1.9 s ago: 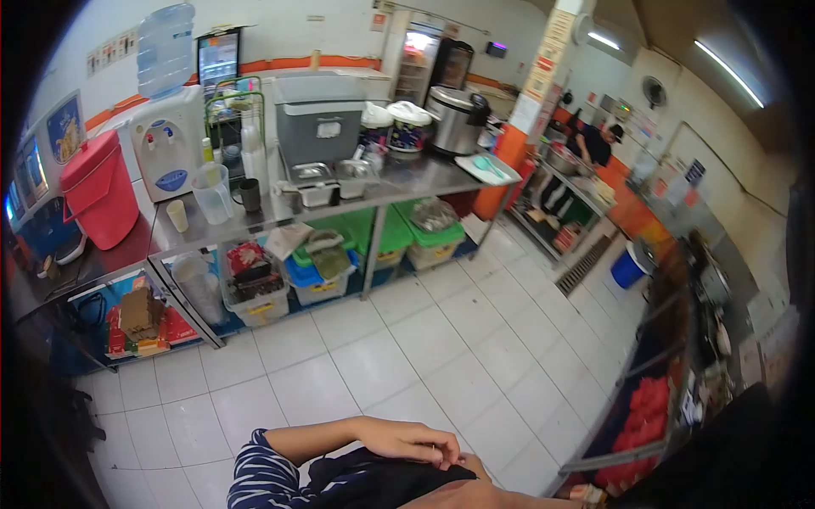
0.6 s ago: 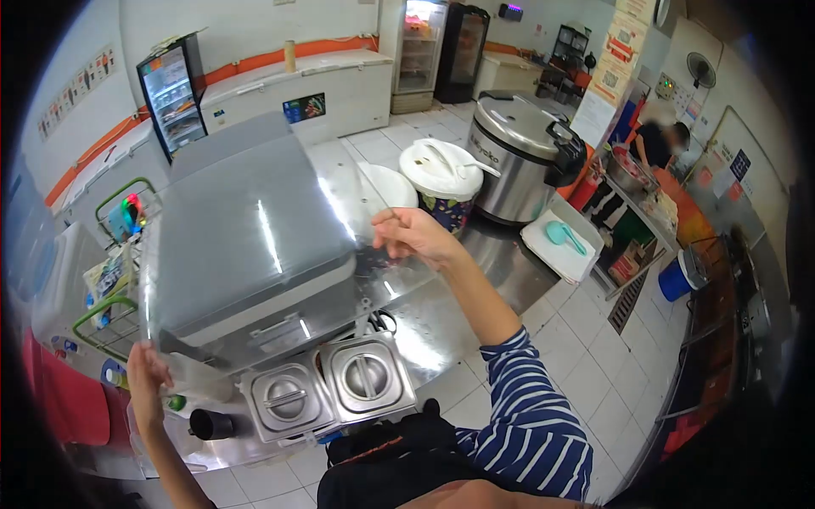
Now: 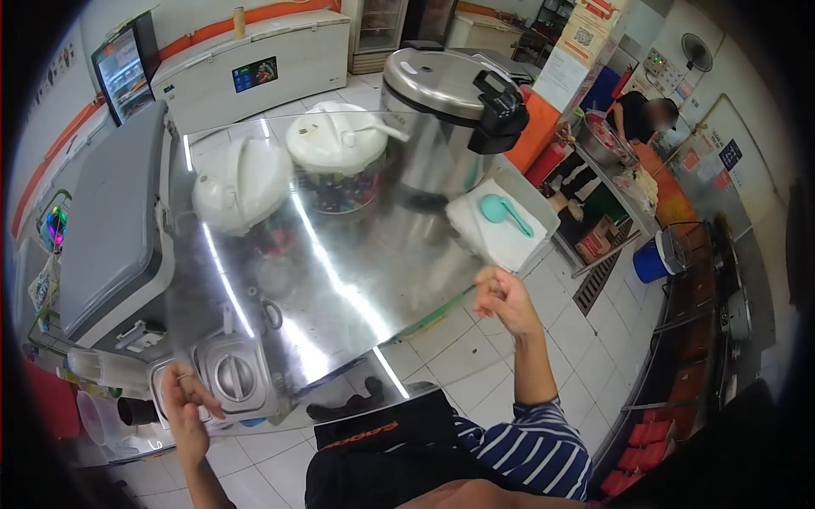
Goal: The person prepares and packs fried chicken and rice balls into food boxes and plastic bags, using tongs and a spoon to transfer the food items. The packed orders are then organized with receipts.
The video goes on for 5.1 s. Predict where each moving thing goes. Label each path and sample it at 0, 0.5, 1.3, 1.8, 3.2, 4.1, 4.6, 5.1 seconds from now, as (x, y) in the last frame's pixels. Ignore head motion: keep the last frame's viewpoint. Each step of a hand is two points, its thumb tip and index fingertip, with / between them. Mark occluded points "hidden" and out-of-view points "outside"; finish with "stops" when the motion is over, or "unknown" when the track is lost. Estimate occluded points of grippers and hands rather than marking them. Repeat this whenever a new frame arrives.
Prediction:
clear acrylic sheet: (334, 270) (468, 275) (382, 280) (340, 285) hidden hidden hidden hidden
grey cooler lid: (115, 216) (115, 216) (115, 216) (115, 216) (26, 247) (24, 239) hidden (36, 212)
left hand: (183, 407)/(186, 370) (333, 359)/(322, 331) (338, 374)/(324, 375) (331, 460)/(315, 461) unknown
right hand: (478, 304)/(476, 286) (551, 333)/(553, 321) (471, 313)/(475, 313) (473, 285)/(478, 296) (108, 268)/(127, 246) (156, 272)/(161, 260) (153, 289)/(162, 268) (130, 304)/(151, 285)

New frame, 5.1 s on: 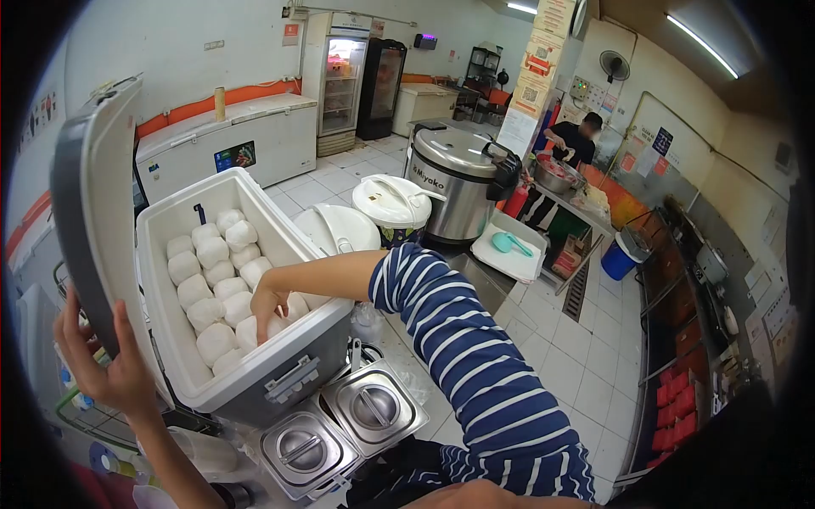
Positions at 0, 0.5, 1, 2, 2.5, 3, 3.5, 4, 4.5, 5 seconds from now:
grey cooler lid: (104, 229) (196, 209) (227, 277) hidden hidden hidden hidden hidden (215, 302) (215, 302)
white wrapped rice ball: (274, 328) (400, 238) outside hidden hidden hidden hidden hidden hidden hidden
white wrapped rice ball: (251, 333) (425, 251) outside hidden hidden hidden hidden hidden hidden hidden
left hand: (104, 302)/(73, 282) (219, 296)/(199, 259) (313, 328)/(280, 292) unknown
right hand: (266, 348)/(265, 336) (414, 270)/(401, 227) outside unknown

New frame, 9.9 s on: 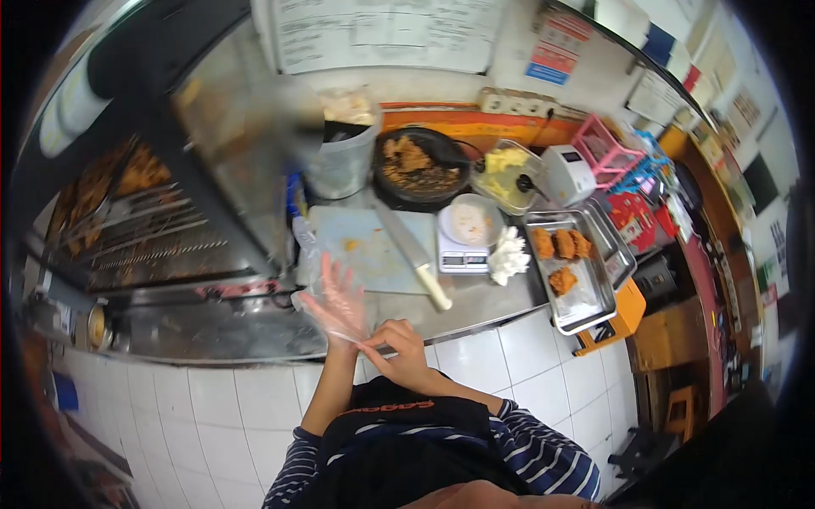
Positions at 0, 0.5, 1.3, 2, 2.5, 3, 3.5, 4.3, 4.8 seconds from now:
black stone pestle: (442, 150) (442, 150) (442, 150) (441, 152) (453, 135) (439, 131) (444, 129) (447, 136) (448, 137)
fried chicken piece: (410, 154) (410, 154) (413, 150) (403, 165) (427, 156) (422, 160) stops
left hand: (295, 295)/(330, 258) (391, 232)/(384, 233) (422, 153)/(414, 135) (416, 162)/(390, 156) (430, 151)/(420, 143) (409, 137)/(412, 143) (403, 134)/(410, 144) (390, 133)/(402, 142) (387, 137)/(400, 145)
right hand: (365, 346)/(372, 344) (432, 295)/(437, 294) (437, 274)/(439, 267) (452, 162)/(451, 146) (448, 134)/(450, 114) (433, 134)/(431, 123) (436, 122)/(438, 117) (438, 126)/(439, 124) (434, 130)/(436, 125)

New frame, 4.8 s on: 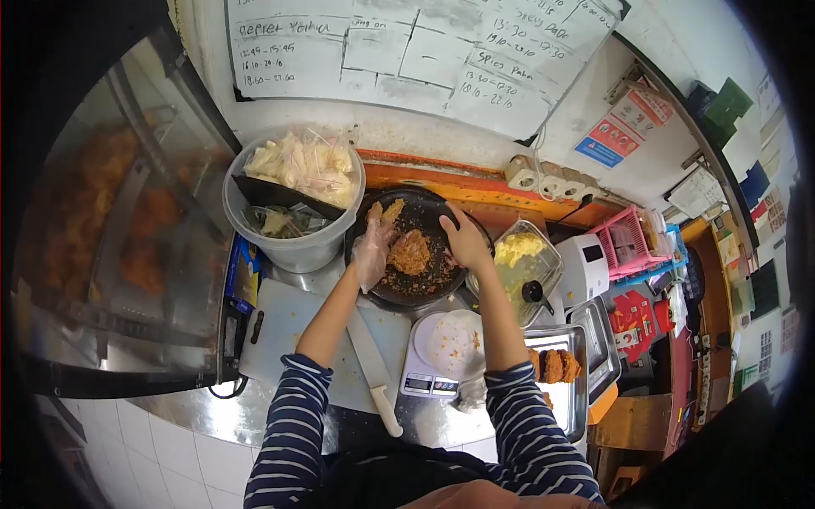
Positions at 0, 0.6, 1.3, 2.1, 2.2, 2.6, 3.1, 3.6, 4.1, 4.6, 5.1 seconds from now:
black stone pestle: (453, 229) (422, 245) (454, 229) (441, 229) stops
fried chicken piece: (410, 252) (410, 252) (417, 255) (405, 236) (410, 239) (505, 291) (659, 354) (667, 319) (638, 321) hidden hidden
left hand: (370, 216)/(388, 218) (397, 212)/(408, 219) (403, 269)/(430, 248) (418, 262)/(420, 244) (423, 245)/(424, 235) (513, 307)/(521, 268) (661, 358)/(666, 344) (673, 321)/(672, 311) (641, 321)/(646, 315) (590, 403)/(592, 379) outside
right hand: (436, 226)/(442, 212) (426, 239)/(435, 225) (446, 237)/(458, 212) (529, 327)/(547, 300) (560, 384)/(579, 362) (592, 477)/(601, 471) (620, 435)/(624, 430) (642, 349)/(645, 340) (646, 356)/(653, 348) (613, 412)/(617, 404) (437, 501)/(433, 499)

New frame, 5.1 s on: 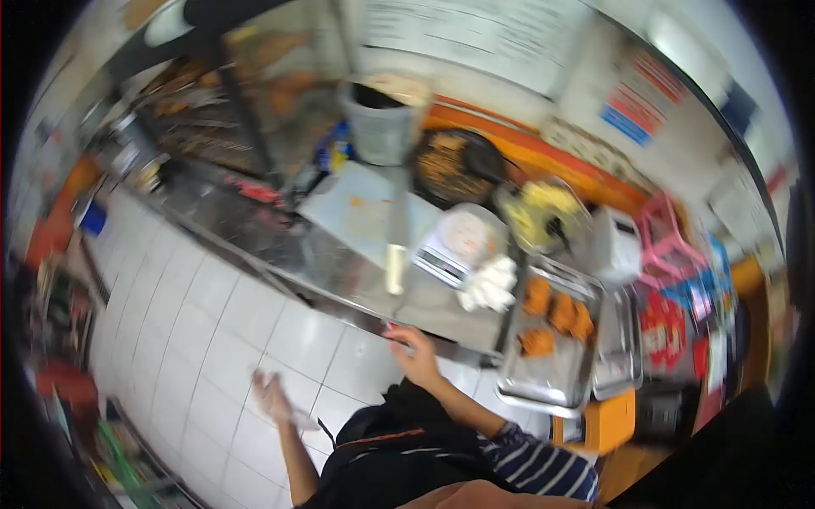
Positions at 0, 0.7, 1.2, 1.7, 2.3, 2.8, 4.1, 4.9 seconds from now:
fried chicken piece: hidden hidden hidden (163, 107) (187, 160) (375, 174) (460, 148) (460, 148)
left hand: (272, 378)/(255, 372) (201, 201)/(191, 193) (180, 106)/(180, 102) (173, 107)/(170, 108) (182, 169)/(194, 165) (371, 179)/(376, 185) (454, 144)/(458, 161) (449, 135)/(459, 150)
right hand: (393, 344)/(390, 336) (305, 205)/(304, 205) (264, 214)/(268, 215) (237, 201)/(239, 203) (290, 207)/(290, 206) (480, 171)/(487, 162) (481, 130)/(488, 133) (475, 142)/(484, 142)

